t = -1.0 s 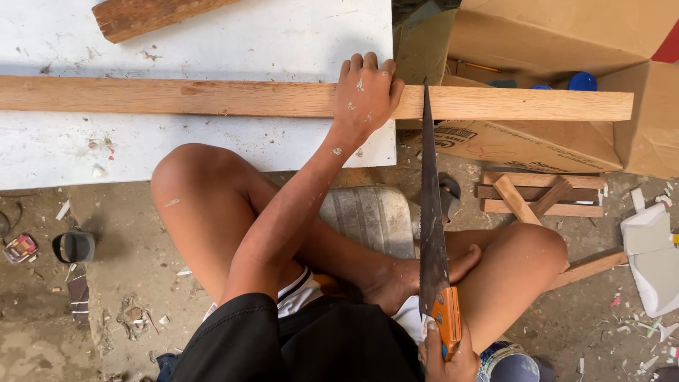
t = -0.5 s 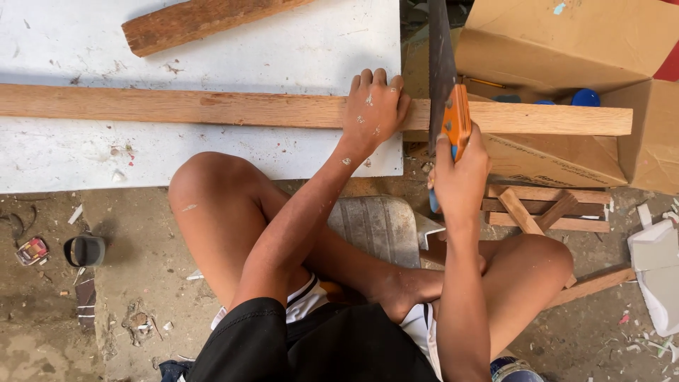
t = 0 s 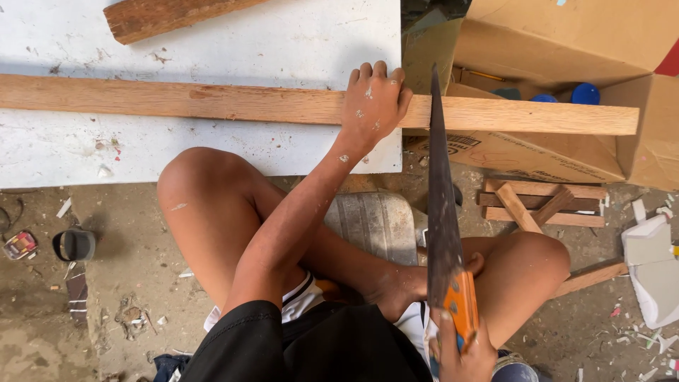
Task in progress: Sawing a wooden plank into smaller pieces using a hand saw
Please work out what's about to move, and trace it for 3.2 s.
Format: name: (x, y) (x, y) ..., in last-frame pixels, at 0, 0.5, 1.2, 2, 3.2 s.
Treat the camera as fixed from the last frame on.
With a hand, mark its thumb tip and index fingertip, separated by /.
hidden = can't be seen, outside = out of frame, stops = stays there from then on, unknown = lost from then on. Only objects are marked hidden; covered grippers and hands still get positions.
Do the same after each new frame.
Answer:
hand saw with orange handle: (443, 225) (443, 59) (444, 210) (440, 219) (436, 233)
right hand: (446, 316)/(456, 310) (440, 139)/(444, 128) (449, 304)/(461, 287) (438, 307)/(448, 295) (429, 313)/(434, 307)

